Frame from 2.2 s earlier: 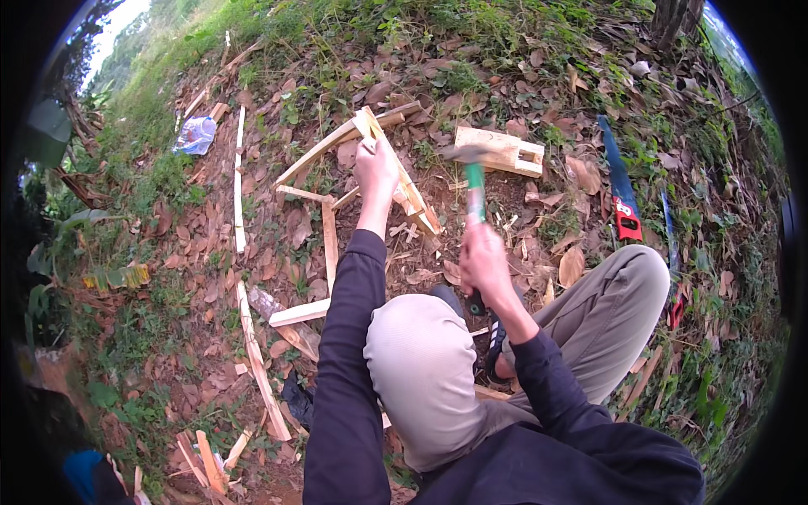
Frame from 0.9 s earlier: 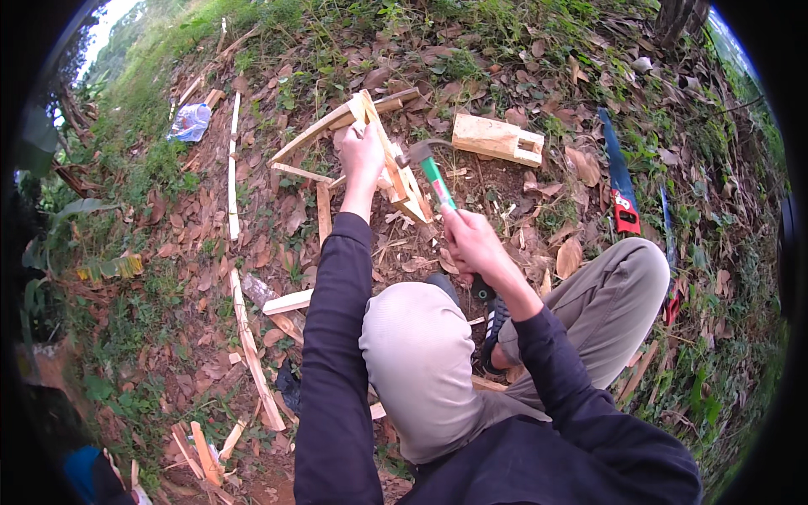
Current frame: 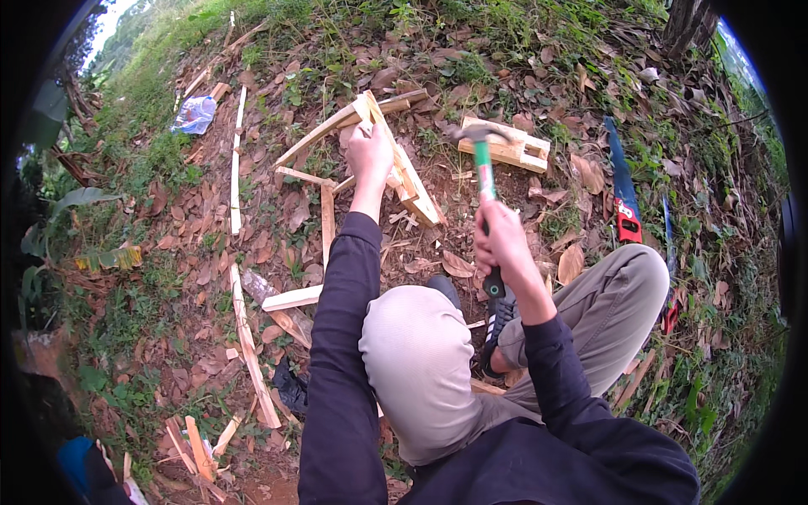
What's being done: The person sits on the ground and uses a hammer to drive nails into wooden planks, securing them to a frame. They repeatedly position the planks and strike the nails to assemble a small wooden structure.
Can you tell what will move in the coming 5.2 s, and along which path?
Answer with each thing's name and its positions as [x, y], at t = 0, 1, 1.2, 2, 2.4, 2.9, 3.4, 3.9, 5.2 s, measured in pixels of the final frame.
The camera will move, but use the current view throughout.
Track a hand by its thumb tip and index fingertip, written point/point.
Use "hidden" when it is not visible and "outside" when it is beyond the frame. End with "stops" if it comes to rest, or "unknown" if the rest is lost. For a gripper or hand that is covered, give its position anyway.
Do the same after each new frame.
green-handled claw hammer: [486, 184] [497, 206] [504, 211] [497, 220] [501, 236] [487, 198] [474, 158] [463, 158] [457, 167]
slatted wooden chair frame: [389, 158] [390, 160] [391, 162] [398, 163] [410, 160] [408, 158] [387, 154] [379, 154] [383, 163]
left hand: [378, 123]/[371, 128] [373, 111]/[355, 111] [392, 107]/[406, 119] [435, 115]/[433, 111] [445, 113]/[426, 113] [444, 101]/[430, 105] [441, 86]/[428, 95] [435, 83]/[422, 93] [437, 98]/[427, 105]
right hand: [486, 194]/[481, 221] [489, 214]/[490, 238] [493, 225]/[501, 246] [494, 238]/[503, 253] [495, 246]/[504, 246] [492, 202]/[507, 193] [487, 141]/[492, 146] [484, 162]/[481, 160] [475, 186]/[482, 183]

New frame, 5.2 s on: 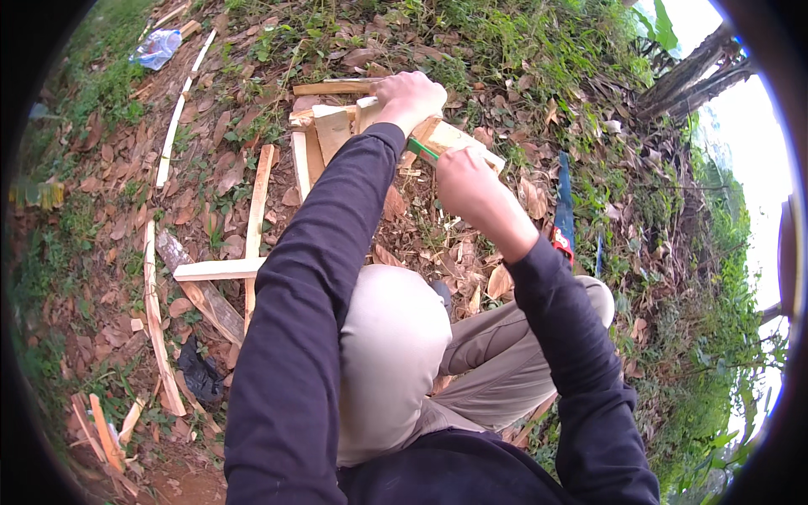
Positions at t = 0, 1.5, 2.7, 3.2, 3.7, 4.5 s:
green-handled claw hammer: [434, 159] [427, 159] [437, 130] [471, 207] [466, 244] [429, 175]
slatted wooden chair frame: [348, 136] [349, 131] [334, 118] [345, 123] [346, 126] [341, 134]
left hand: [429, 88]/[413, 91] [419, 83]/[402, 84] [404, 78]/[386, 75] [414, 78]/[395, 85] [416, 84]/[397, 87] [413, 90]/[394, 95]
right hand: [448, 183]/[455, 181] [433, 185]/[436, 190] [456, 113]/[450, 141] [443, 213]/[479, 203] [492, 190]/[500, 209] [436, 185]/[423, 199]

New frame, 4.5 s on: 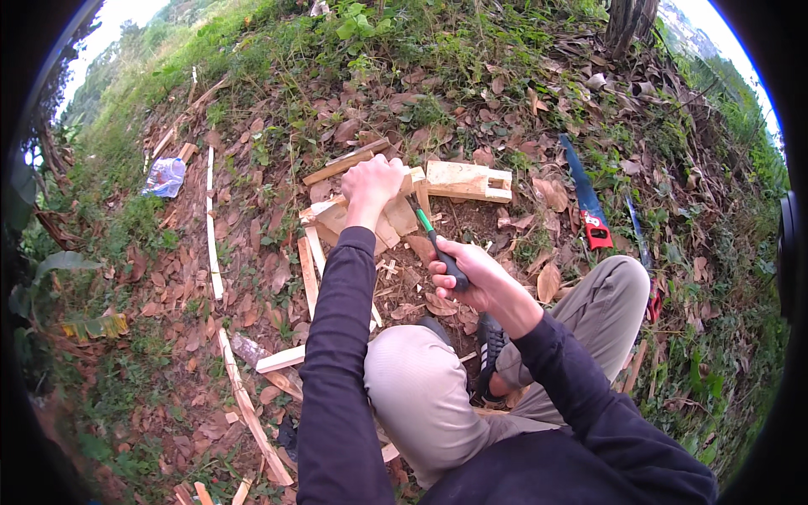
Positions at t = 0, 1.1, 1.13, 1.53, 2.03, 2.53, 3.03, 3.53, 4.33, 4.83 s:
green-handled claw hammer: [431, 232] [427, 234] [429, 236] [445, 227] [423, 223] [432, 229] [437, 241] [477, 238] [445, 287] [469, 298]
slatted wooden chair frame: [351, 220] [351, 223] [352, 223] [363, 222] [357, 218] [361, 217] [369, 218] [370, 209] [380, 214] [419, 213]
left hand: [392, 159]/[380, 167] [400, 164]/[387, 168] [401, 165]/[388, 168] [426, 146]/[397, 167] [416, 157]/[389, 158] [418, 158]/[394, 154] [391, 161]/[391, 164] [413, 179]/[417, 160] [401, 264]/[432, 257] [424, 260]/[427, 254]
right hand: [440, 237]/[433, 255] [425, 266]/[436, 269] [426, 269]/[436, 271] [440, 243]/[463, 268] [411, 252]/[434, 278] [427, 260]/[449, 281] [443, 245]/[443, 235] [431, 231]/[453, 203] [403, 256]/[421, 243] [437, 263]/[451, 250]

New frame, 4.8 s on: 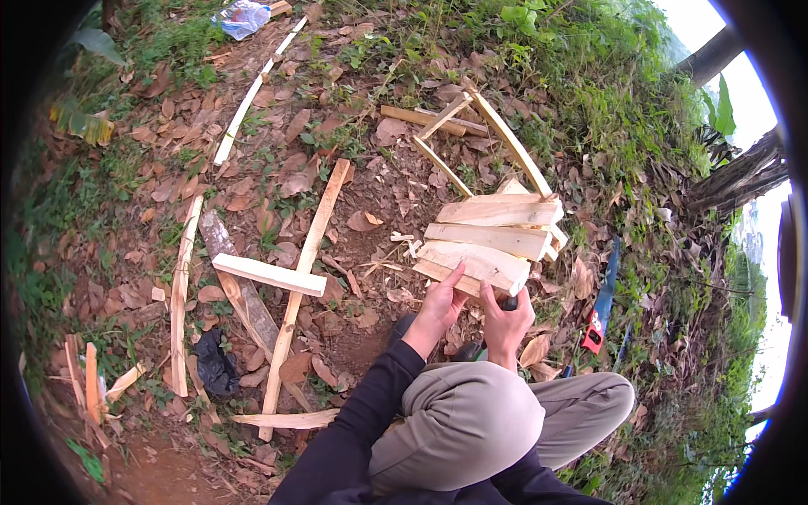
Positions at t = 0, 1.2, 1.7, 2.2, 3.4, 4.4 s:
green-handled claw hammer: [492, 333] [458, 254] [440, 275] [436, 282] stops
slatted wooden chair frame: [491, 222] [420, 208] [414, 206] [414, 208] [416, 213] [421, 211]
left hand: [460, 265]/[462, 259] [405, 268]/[414, 274] [422, 247]/[418, 240] [410, 230]/[401, 207] [427, 245]/[401, 197] [416, 255]/[402, 201]
right hand: [486, 283]/[503, 279] [471, 232]/[492, 232] [450, 303]/[459, 295] [450, 306]/[457, 301] [450, 327]/[454, 318] [435, 296]/[446, 314]

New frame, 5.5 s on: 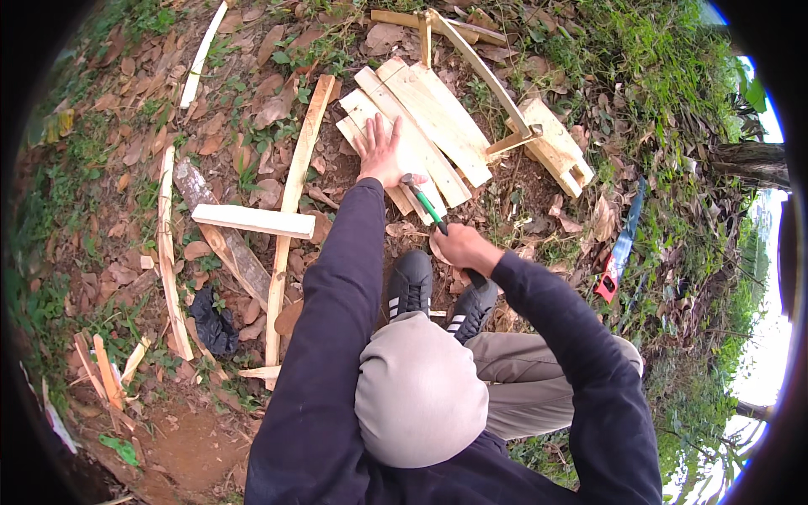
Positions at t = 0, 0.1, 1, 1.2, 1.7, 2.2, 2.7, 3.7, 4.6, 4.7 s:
green-handled claw hammer: [437, 220] [445, 225] [436, 210] [438, 215] [449, 238] [439, 215] [451, 236] [445, 211] [549, 261] [550, 270]
slatted wooden chair frame: [424, 128] [424, 127] [426, 123] [418, 126] [417, 129] [420, 129] [422, 129] [422, 127] [449, 139] [449, 137]
right hand: [439, 234]/[448, 249] [450, 248]/[456, 250] [442, 228]/[455, 244] [441, 229]/[456, 253] [453, 266]/[456, 262] [441, 237]/[453, 248] [460, 265]/[460, 260] [443, 231]/[455, 241] [531, 259]/[519, 280] [531, 270]/[517, 289]

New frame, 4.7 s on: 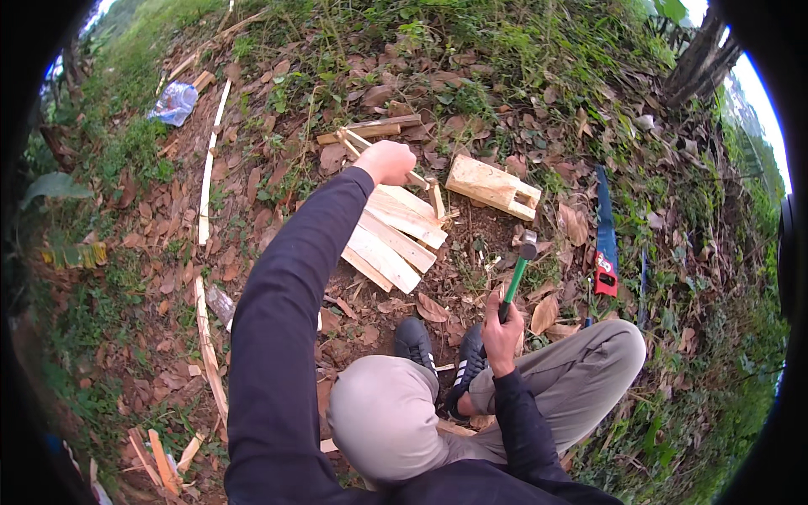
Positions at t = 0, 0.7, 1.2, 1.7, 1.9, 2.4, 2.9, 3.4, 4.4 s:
green-handled claw hammer: [513, 289] [530, 277] [506, 285] [511, 293] [500, 296] [459, 263] [435, 225] [430, 207] [439, 227]
slatted wooden chair frame: [394, 220] [420, 255] [397, 275] [394, 269] [393, 273] [396, 271] stops
left hand: [402, 181]/[396, 172] [372, 177]/[362, 195] [339, 214]/[336, 227] [335, 214]/[335, 229] [333, 217]/[332, 233] [346, 228]/[346, 255] [351, 231]/[353, 252] [355, 227]/[357, 247] [351, 224]/[354, 241]
right hand: [493, 296]/[491, 317] [509, 286]/[502, 304] [487, 298]/[486, 316] [496, 302]/[490, 323] [486, 304]/[483, 322] [456, 273]/[462, 282] [432, 235]/[445, 238] [446, 211]/[453, 222] [446, 247]/[461, 251]

